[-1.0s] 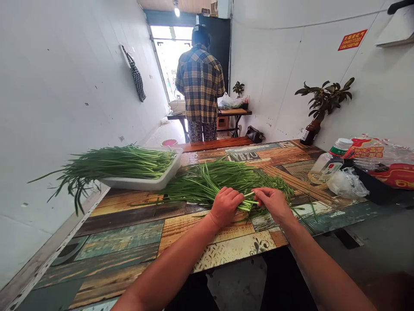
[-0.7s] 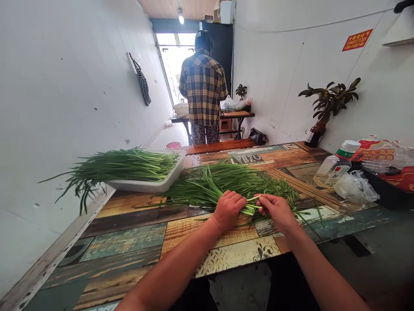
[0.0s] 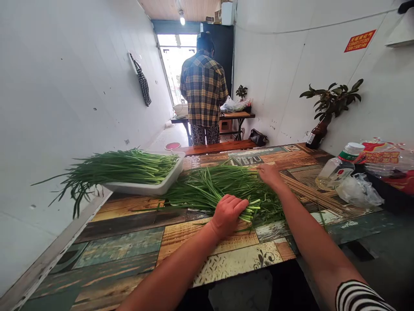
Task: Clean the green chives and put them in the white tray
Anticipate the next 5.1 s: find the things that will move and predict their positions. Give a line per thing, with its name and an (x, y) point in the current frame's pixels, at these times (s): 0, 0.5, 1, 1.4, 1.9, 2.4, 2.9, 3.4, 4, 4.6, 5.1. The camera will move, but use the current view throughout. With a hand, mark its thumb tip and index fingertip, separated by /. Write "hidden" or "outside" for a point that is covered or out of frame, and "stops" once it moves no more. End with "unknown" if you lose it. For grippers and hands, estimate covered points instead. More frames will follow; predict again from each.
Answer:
bunch of green chives: (221, 201) (225, 200) (220, 198) (218, 196) (218, 195) (218, 195) (218, 194) (218, 187) (189, 166) (140, 148) (104, 134)
left hand: (245, 209)/(248, 205) (250, 212)/(249, 207) (240, 206)/(245, 200) (238, 202)/(244, 193) (236, 200)/(239, 197) (234, 198)/(238, 194) (237, 198)/(239, 191) (229, 185)/(228, 183) (173, 136)/(171, 140) unknown
right hand: (260, 170)/(256, 169) (258, 180)/(255, 179) (256, 183)/(255, 185) (246, 196)/(243, 198) (255, 177)/(253, 178) (251, 182)/(249, 183) (243, 191)/(240, 191) (238, 185)/(237, 186) (232, 192)/(230, 184) (237, 183)/(234, 185) unknown

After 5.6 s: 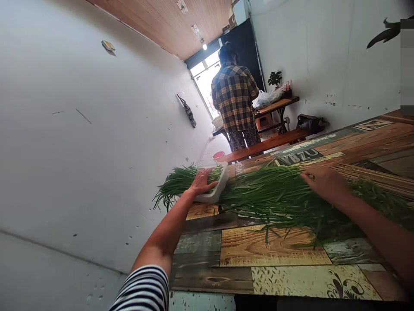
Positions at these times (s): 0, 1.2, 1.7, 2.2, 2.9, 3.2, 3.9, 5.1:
left hand: (217, 181)/(214, 168) (276, 193)/(264, 170) (271, 193)/(264, 177) (283, 201)/(282, 203) (268, 228)/(280, 214) (291, 218)/(286, 200) (282, 209)/(288, 201) (289, 207)/(288, 205)
right hand: (306, 175)/(304, 177) (314, 178)/(315, 182) (314, 190)/(315, 187) (327, 169)/(330, 176) (321, 192)/(318, 192) (320, 200)/(314, 196) (311, 185)/(310, 185) (290, 204)/(292, 202)

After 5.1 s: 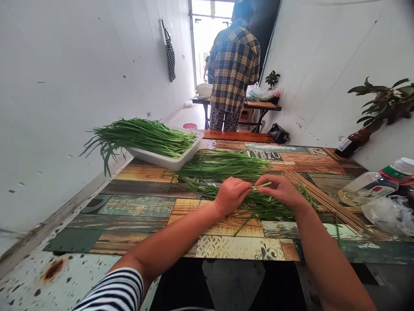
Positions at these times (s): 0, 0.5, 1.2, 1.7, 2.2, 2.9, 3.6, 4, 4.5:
bunch of green chives: (228, 187) (223, 183) (222, 182) (217, 175) (223, 182) stops
left hand: (253, 190)/(251, 189) (247, 185)/(244, 184) (243, 180)/(245, 179) (235, 173)/(237, 172) (243, 181)/(247, 177) (246, 186)/(246, 186) (246, 186)/(244, 187) (245, 184)/(247, 186) (242, 184)/(244, 186)
right hand: (257, 188)/(257, 187) (263, 181)/(263, 171) (276, 167)/(275, 178) (265, 172)/(265, 169) (258, 182)/(256, 184) (253, 186)/(250, 187) (261, 178)/(260, 178) (252, 181)/(247, 184) (250, 184)/(248, 181)

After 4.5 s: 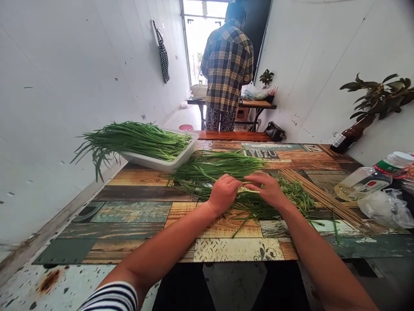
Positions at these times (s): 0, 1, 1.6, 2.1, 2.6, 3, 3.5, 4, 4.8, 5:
left hand: (239, 184)/(241, 186) (240, 183)/(240, 185) (234, 180)/(236, 182) (233, 181)/(236, 184) (228, 176)/(233, 174) (231, 176)/(233, 174) (242, 188)/(249, 182) (239, 185)/(241, 185) (243, 183)/(241, 181) (235, 182)/(230, 186)
right hand: (246, 184)/(244, 181) (264, 168)/(268, 177) (265, 169)/(263, 169) (265, 169)/(261, 171) (265, 172)/(261, 168) (267, 179)/(262, 177) (255, 175)/(252, 177) (254, 177)/(254, 183) (269, 172)/(269, 174) (266, 178)/(263, 176)

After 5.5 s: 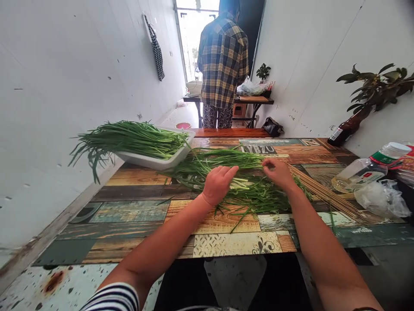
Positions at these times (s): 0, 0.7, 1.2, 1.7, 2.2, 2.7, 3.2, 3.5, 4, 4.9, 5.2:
left hand: (231, 175)/(237, 168) (234, 181)/(240, 181) (236, 176)/(236, 184) (233, 175)/(236, 168) (235, 176)/(240, 172) (239, 178)/(242, 179) (238, 178)/(240, 179) (239, 176)/(238, 182) (236, 176)/(238, 179) (230, 173)/(233, 169) (231, 175)/(234, 169)
right hand: (265, 167)/(263, 165) (259, 172)/(258, 170) (273, 157)/(269, 164) (264, 176)/(263, 177) (254, 176)/(253, 179) (252, 175)/(249, 173) (254, 169)/(253, 170) (255, 170)/(254, 177) (273, 158)/(269, 164) (260, 171)/(258, 169) (264, 167)/(262, 168)

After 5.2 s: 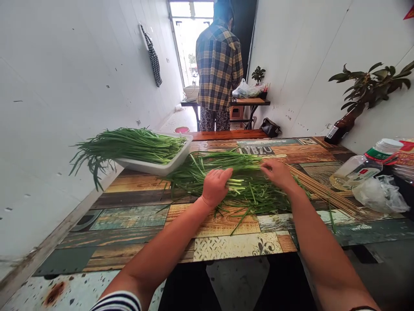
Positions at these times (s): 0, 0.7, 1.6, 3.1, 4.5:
left hand: (230, 177)/(233, 171) (235, 185)/(240, 182) (232, 182)/(237, 180) (229, 178)/(234, 171) (227, 186)/(237, 181)
right hand: (263, 167)/(261, 169) (254, 177)/(254, 179) (261, 163)/(263, 171) (263, 169)/(261, 170) (264, 161)/(267, 177)

